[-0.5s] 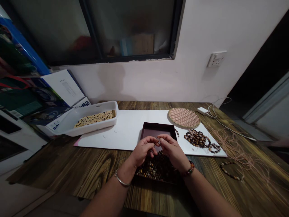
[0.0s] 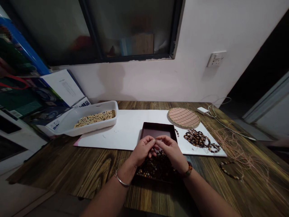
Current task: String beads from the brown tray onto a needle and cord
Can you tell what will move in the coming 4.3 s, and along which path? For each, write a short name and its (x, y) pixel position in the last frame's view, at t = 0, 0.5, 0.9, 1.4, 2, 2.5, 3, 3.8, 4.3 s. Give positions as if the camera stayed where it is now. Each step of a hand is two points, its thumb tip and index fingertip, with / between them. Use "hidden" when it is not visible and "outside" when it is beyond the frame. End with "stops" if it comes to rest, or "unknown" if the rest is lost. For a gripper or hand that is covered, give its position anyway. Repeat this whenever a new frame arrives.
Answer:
beaded cord: (158, 152) (159, 153) (159, 153) (156, 154) (154, 147) (153, 150) (148, 148) (155, 151) (157, 151)
thin needle: hidden hidden hidden hidden (132, 123) (138, 125) (141, 126) (152, 134) (150, 132)
left hand: (157, 139)/(156, 144) (158, 143)/(158, 142) (158, 144)/(159, 141) (157, 140)/(155, 140) (137, 128)/(135, 129) (142, 130)/(141, 131) (145, 132)/(143, 132) (156, 140)/(154, 142) (153, 138)/(154, 140)
right hand: (156, 140)/(156, 141) (161, 138)/(164, 143) (161, 138)/(161, 139) (155, 143)/(154, 144) (181, 128)/(180, 127) (162, 142)/(161, 145) (149, 158)/(147, 159) (158, 141)/(156, 141) (162, 140)/(158, 141)

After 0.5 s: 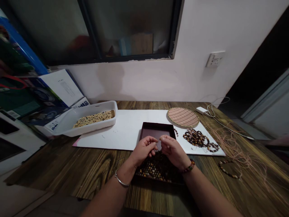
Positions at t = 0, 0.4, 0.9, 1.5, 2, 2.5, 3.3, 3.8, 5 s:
beaded cord: (158, 153) (158, 152) (155, 154) (153, 147) (153, 149) (147, 147) (154, 151) (156, 151) (162, 151)
thin needle: hidden hidden hidden (131, 123) (137, 125) (141, 126) (152, 134) (149, 132) hidden
left hand: (158, 143)/(157, 142) (157, 144)/(159, 141) (156, 139)/(155, 140) (137, 128)/(135, 129) (142, 130)/(140, 131) (144, 132)/(143, 132) (155, 139)/(153, 141) (152, 138)/(153, 140) (156, 149)/(159, 146)
right hand: (160, 138)/(163, 142) (160, 138)/(160, 139) (154, 143)/(154, 144) (180, 128)/(179, 126) (161, 142)/(161, 145) (149, 158)/(146, 159) (157, 141)/(156, 141) (161, 139)/(158, 140) (167, 136)/(164, 136)

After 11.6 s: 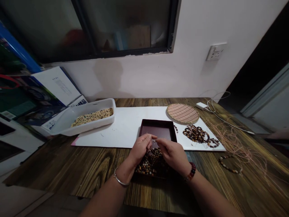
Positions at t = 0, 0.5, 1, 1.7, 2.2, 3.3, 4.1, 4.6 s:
beaded cord: (154, 149) (154, 150) (155, 149) (160, 149) (161, 149) (154, 151) (148, 146) (156, 137)
left hand: (153, 134)/(158, 139) (153, 135)/(157, 141) (157, 139)/(157, 143) (157, 142)/(156, 144) (157, 143)/(156, 144) (158, 141)/(155, 141) (133, 125)/(132, 126) (141, 128)/(140, 130)
right hand: (159, 144)/(155, 144) (158, 144)/(156, 149) (160, 143)/(156, 143) (162, 137)/(160, 138) (163, 136)/(162, 136) (157, 142)/(150, 140) (173, 137)/(173, 140) (167, 128)/(167, 131)

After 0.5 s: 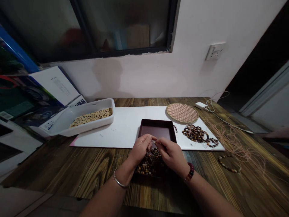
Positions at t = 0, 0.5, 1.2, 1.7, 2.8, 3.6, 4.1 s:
beaded cord: (154, 150) (154, 149) (159, 149) (160, 149) (153, 151) (148, 146) (156, 137)
left hand: (153, 135)/(157, 141) (157, 139)/(157, 143) (156, 142)/(155, 144) (156, 143)/(156, 144) (157, 141)/(155, 141) (132, 125)/(131, 126) (141, 128)/(139, 130)
right hand: (158, 144)/(156, 149) (160, 143)/(155, 143) (161, 137)/(160, 138) (162, 136)/(161, 136) (156, 142)/(149, 140) (172, 136)/(172, 140) (166, 128)/(167, 131)

